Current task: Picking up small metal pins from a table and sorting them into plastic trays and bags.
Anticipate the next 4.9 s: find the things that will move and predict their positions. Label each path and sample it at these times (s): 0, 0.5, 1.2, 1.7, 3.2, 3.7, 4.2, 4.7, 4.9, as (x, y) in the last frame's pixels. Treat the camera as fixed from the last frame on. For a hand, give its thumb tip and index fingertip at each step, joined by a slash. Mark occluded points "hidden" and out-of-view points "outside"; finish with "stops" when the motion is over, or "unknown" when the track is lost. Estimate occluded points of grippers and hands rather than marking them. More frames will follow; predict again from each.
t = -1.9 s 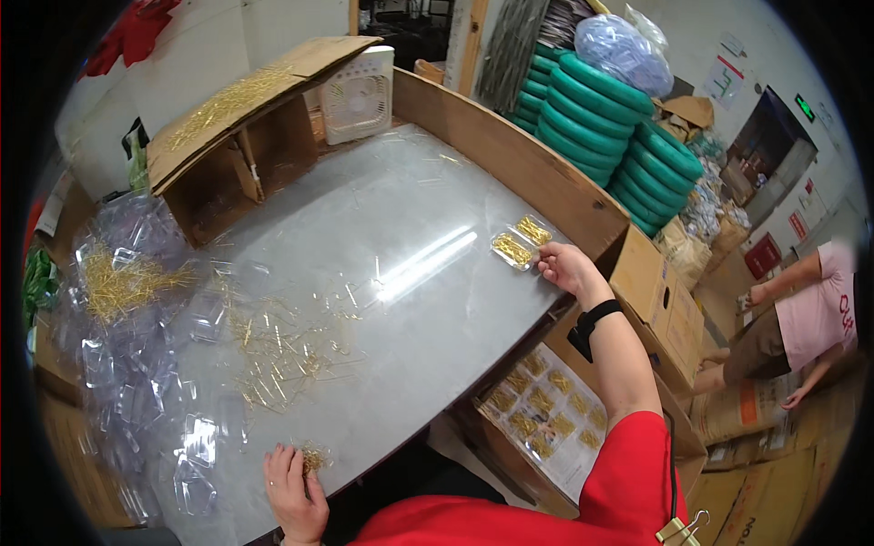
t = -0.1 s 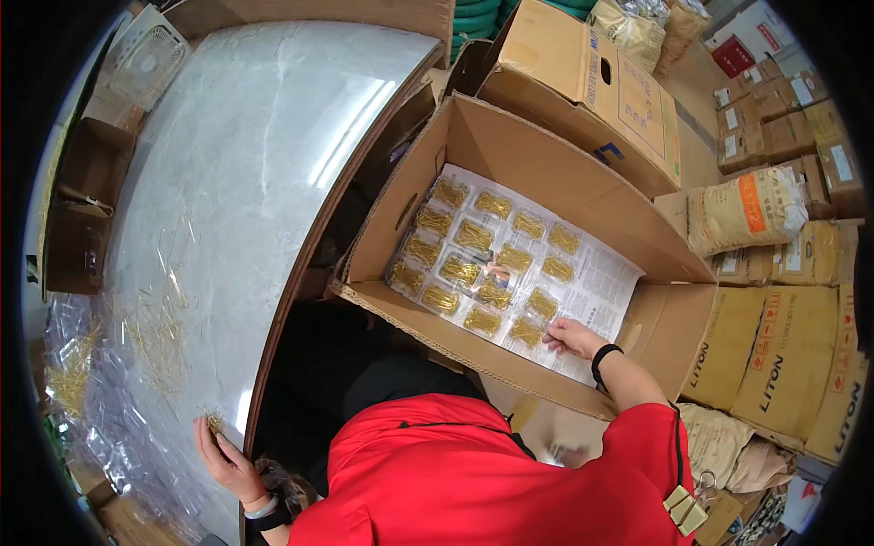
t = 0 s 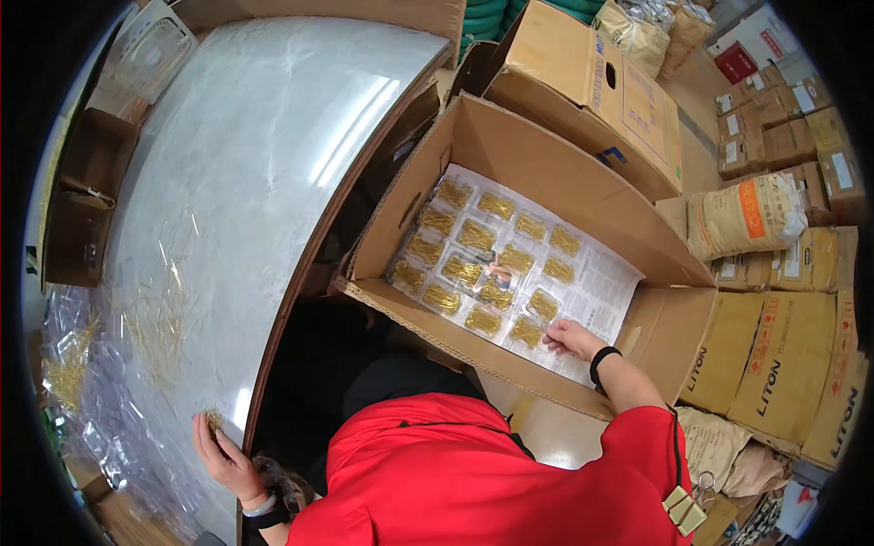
pair of clear trays filled with gold pins: (534, 318) (462, 348) stops
small bunch of gold pins: (213, 419) (225, 411) (224, 402) (228, 415) (231, 415) (231, 421) (225, 420) (226, 393) (231, 392)
clear plastic blister tray: hidden hidden (140, 460) (140, 460) (140, 460) (140, 460) (140, 460) (169, 400) (166, 383)
left hand: (214, 436)/(199, 417) (230, 429)/(206, 411) (246, 418)/(203, 402) (247, 425)/(200, 410) (249, 422)/(211, 402) (244, 427)/(199, 411) (190, 440)/(200, 430) (179, 375)/(197, 377) (186, 363)/(197, 362)
right hand: (547, 330)/(546, 336) (519, 278)/(521, 287) (242, 412)/(214, 384) (249, 423)/(205, 404) (243, 425)/(199, 404) (246, 417)/(217, 412) (237, 403)/(219, 408) (233, 385)/(218, 382) (234, 381)/(220, 381)

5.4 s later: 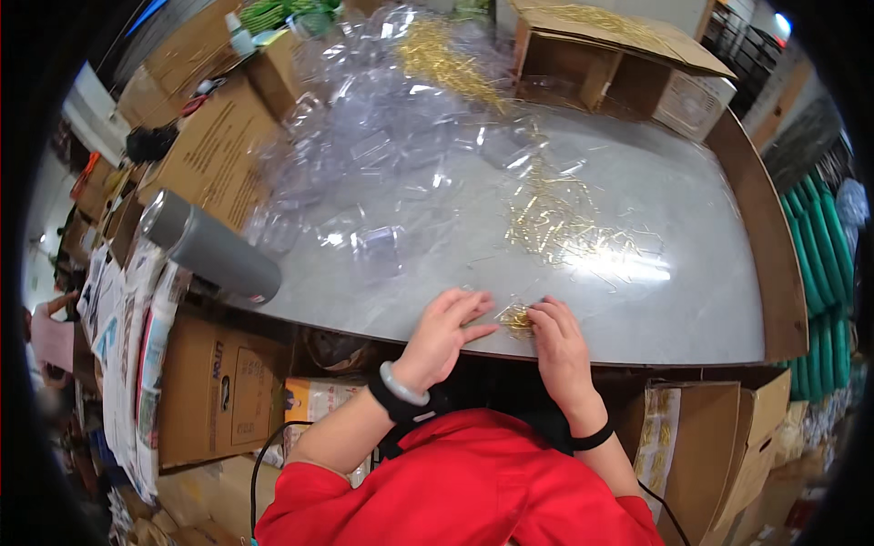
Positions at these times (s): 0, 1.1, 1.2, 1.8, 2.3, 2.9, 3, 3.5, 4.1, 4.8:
small bunch of gold pins: (516, 319) (505, 344) (507, 334) (522, 328) (531, 330) (517, 322) (515, 323) (523, 324) stops
clear plastic blister tray: (477, 308) (503, 345) (506, 334) (529, 314) (552, 316) (577, 331) (573, 333) (561, 319) (536, 317) (537, 317)
left hand: (476, 296)/(483, 302) (488, 346)/(493, 354) (493, 334)/(496, 344) (515, 347)/(508, 303) (518, 351)/(526, 307) (495, 332)/(502, 304) (494, 330)/(501, 304) (509, 343)/(513, 306) (514, 341)/(518, 308) (509, 337)/(518, 314)
right hand: (539, 328)/(534, 313) (524, 360)/(517, 344) (527, 347)/(520, 331) (532, 339)/(534, 305) (557, 340)/(569, 312) (538, 339)/(549, 309) (537, 333)/(546, 308) (547, 328)/(550, 311) (529, 331)/(544, 302) (541, 323)/(542, 311)

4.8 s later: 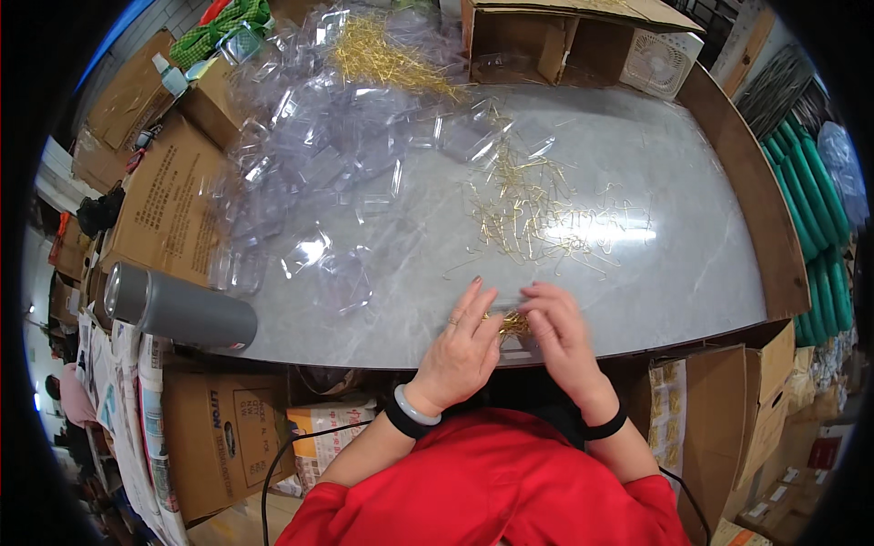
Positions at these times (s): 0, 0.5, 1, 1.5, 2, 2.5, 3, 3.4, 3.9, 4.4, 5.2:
small bunch of gold pins: (512, 325) (522, 306) (506, 331) (514, 327) (507, 331) (502, 331) (498, 334) (494, 331) (511, 333) (512, 332) (499, 336)
clear plastic blister tray: (513, 329) (522, 310) (509, 328) (515, 327) (509, 329) (502, 331) (498, 331) (496, 331) (511, 331) (512, 331) (498, 334)
left hand: (493, 339)/(498, 314) (494, 348)/(483, 311) (516, 353)/(499, 302) (513, 354)/(500, 316) (503, 348)/(496, 307) (500, 353)/(492, 312) (495, 355)/(478, 292) (495, 355)/(476, 291) (502, 361)/(494, 300) (504, 349)/(500, 314) (458, 354)/(471, 286)
right hand: (524, 320)/(524, 307) (544, 320)/(552, 308) (532, 340)/(530, 312) (536, 306)/(540, 297) (523, 337)/(529, 310) (518, 337)/(520, 305) (506, 343)/(506, 305) (505, 332)/(508, 316) (530, 334)/(518, 308) (519, 346)/(518, 310) (494, 359)/(490, 320)

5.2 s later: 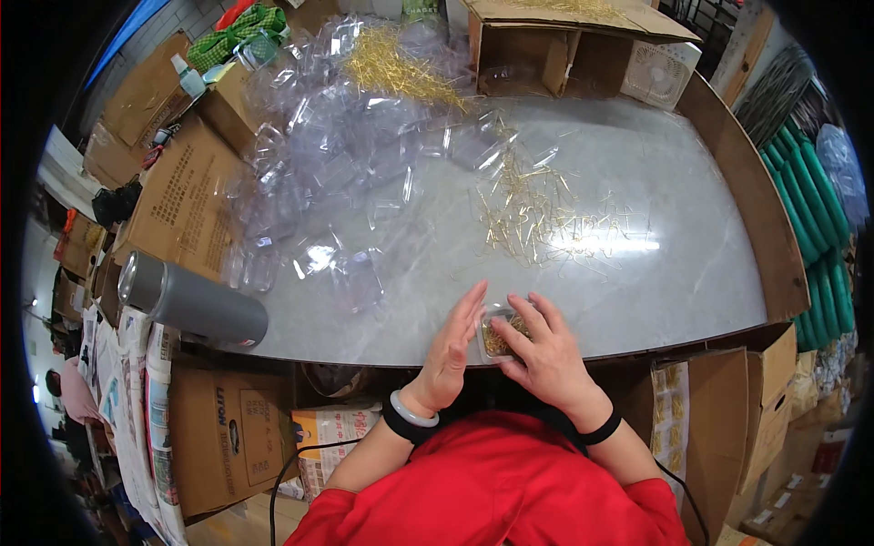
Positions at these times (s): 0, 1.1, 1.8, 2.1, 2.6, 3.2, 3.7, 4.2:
left hand: (466, 349)/(479, 287) (498, 347)/(501, 326) (499, 353)/(506, 319) (496, 351)/(502, 317) (499, 349)/(499, 305) (503, 356)/(496, 312) stops
right hand: (499, 359)/(496, 320) (512, 363)/(518, 322) (529, 364)/(539, 326) (520, 364)/(516, 332) (523, 345)/(530, 337) (518, 343)/(518, 319) (514, 342)/(520, 315) (547, 325)/(546, 303)

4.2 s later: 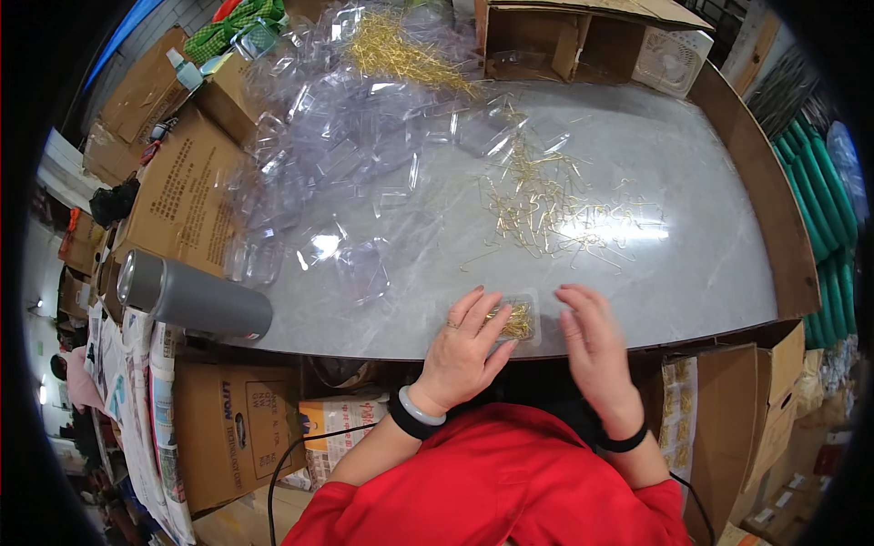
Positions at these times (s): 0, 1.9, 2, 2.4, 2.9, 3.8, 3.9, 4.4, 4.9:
left hand: (509, 347)/(505, 307) (511, 347)/(501, 298) (510, 347)/(501, 298) (496, 361)/(477, 282) (486, 371)/(465, 274) (503, 339)/(500, 297) (502, 343)/(497, 293) (523, 349)/(515, 293) (526, 343)/(513, 294)
right hand: (559, 318)/(559, 296) (519, 358)/(532, 306) (516, 360)/(531, 307) (493, 366)/(508, 303) (489, 351)/(512, 302) (519, 358)/(517, 301) (516, 354)/(520, 295) (547, 318)/(550, 293) (546, 313)/(547, 299)

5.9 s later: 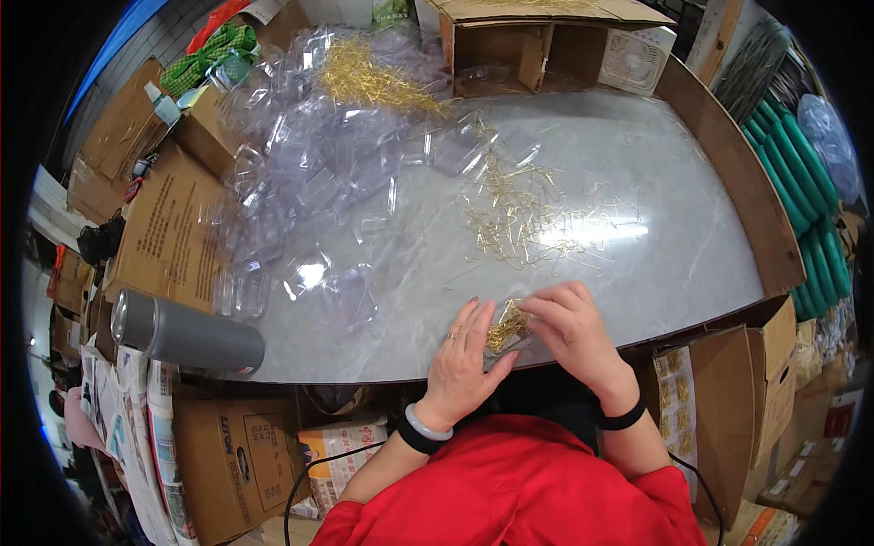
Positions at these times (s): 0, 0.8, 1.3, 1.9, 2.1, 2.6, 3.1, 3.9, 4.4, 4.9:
small bunch of gold pins: (507, 326) (498, 331) (493, 329) (506, 329) (515, 324) (511, 322) (517, 320) (520, 316) stops
clear plastic blister tray: (507, 328) (499, 334) (493, 333) (506, 329) (515, 326) (514, 323) (520, 321) (522, 318) stops
left hand: (510, 354)/(490, 302) (504, 356)/(474, 295) (506, 358)/(476, 298) (508, 360)/(496, 315) (512, 361)/(499, 318) (512, 355)/(499, 316) (518, 353)/(500, 315) (525, 348)/(504, 305) stops
right hand: (533, 326)/(525, 309) (499, 338)/(505, 316) (496, 336)/(499, 319) (523, 317)/(517, 305) (530, 314)/(530, 300) (548, 329)/(550, 323) (538, 332)/(545, 323) (565, 293)/(564, 281) (552, 300)/(543, 288) (539, 332)/(535, 309)

